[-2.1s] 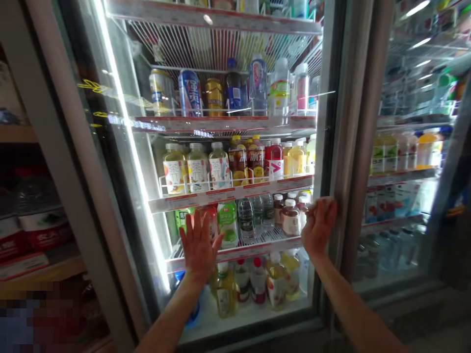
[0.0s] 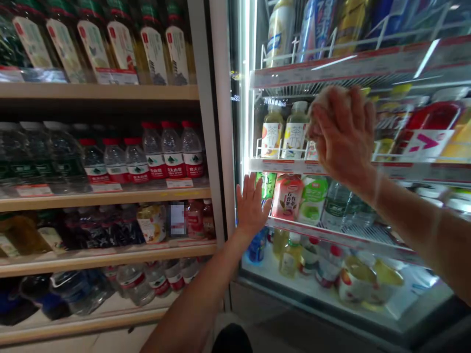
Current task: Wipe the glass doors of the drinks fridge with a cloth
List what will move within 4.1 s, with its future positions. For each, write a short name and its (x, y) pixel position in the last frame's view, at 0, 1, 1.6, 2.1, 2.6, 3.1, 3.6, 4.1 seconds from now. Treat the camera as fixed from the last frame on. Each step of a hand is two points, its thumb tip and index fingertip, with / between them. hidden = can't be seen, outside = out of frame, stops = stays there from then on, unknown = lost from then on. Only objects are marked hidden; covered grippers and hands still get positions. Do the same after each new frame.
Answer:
small pale cleaning cloth: (333, 116) (267, 144) (263, 108) (449, 41) outside outside outside hidden
left hand: (268, 202)/(262, 182) (260, 201)/(259, 183) (262, 141)/(249, 120) (290, 115)/(271, 91) (304, 111)/(293, 81) (344, 87)/(338, 48) unknown
right hand: (307, 157)/(301, 132) (270, 147)/(253, 134) (267, 115)/(251, 102) (410, 75)/(416, 29) outside outside outside unknown

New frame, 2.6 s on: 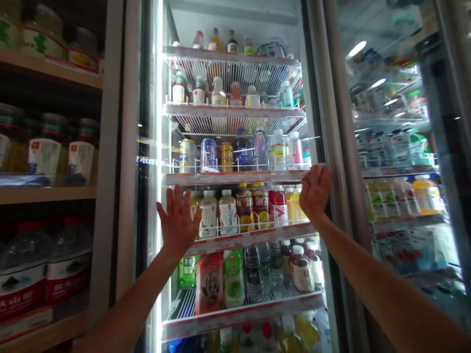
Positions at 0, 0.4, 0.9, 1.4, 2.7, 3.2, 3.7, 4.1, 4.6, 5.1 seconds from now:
small pale cleaning cloth: (316, 178) (286, 158) (255, 156) hidden (210, 139) (161, 158) (191, 199) (236, 180) (271, 172) (295, 198)
left hand: (202, 207)/(192, 188) (224, 192)/(216, 173) unknown
right hand: (303, 183)/(308, 166) (282, 169)/(282, 154) (261, 159)/(255, 145) unknown

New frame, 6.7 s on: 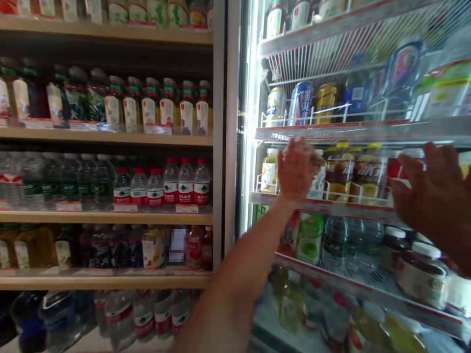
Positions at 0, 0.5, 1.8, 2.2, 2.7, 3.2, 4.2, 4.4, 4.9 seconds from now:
small pale cleaning cloth: (308, 162) (292, 163) (282, 162) (271, 159) (257, 151) (273, 153) (295, 171) (268, 168) (296, 193)
left hand: (306, 160)/(308, 153) (298, 169)/(302, 149) (288, 168)/(291, 146) (276, 164)/(275, 143) (268, 155)/(266, 134) (281, 156)/(279, 135) (298, 183)/(311, 166) (274, 174)/(276, 156) (291, 197)/(304, 184)
right hand: (395, 177)/(399, 154) (378, 183)/(395, 156) (383, 187)/(398, 162) (383, 187)/(399, 162) (382, 188)/(398, 162) (382, 188)/(401, 163) (387, 189)/(398, 164) stops

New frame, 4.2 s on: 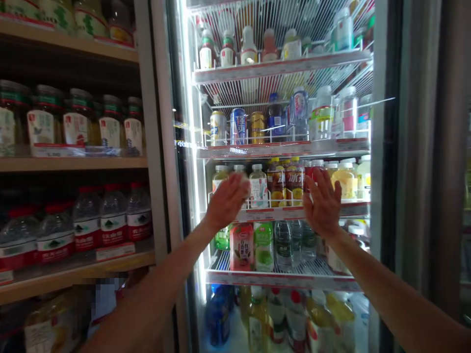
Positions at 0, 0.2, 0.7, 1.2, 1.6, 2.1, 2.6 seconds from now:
small pale cleaning cloth: (238, 188) (212, 189) (242, 209) (219, 167) (248, 158) (304, 185) (337, 180)
left hand: (243, 199)/(249, 183) (220, 194)/(217, 176) (239, 214)/(245, 200) (237, 178)/(232, 158) (260, 172)/(262, 150) (305, 187)/(321, 173) (343, 200)/(358, 185)
right hand: (304, 195)/(306, 176) (303, 195)/(306, 175) (304, 195)/(306, 176) (305, 194)/(306, 175) (305, 195)/(307, 174) (344, 201)/(352, 178) (385, 218)/(397, 194)

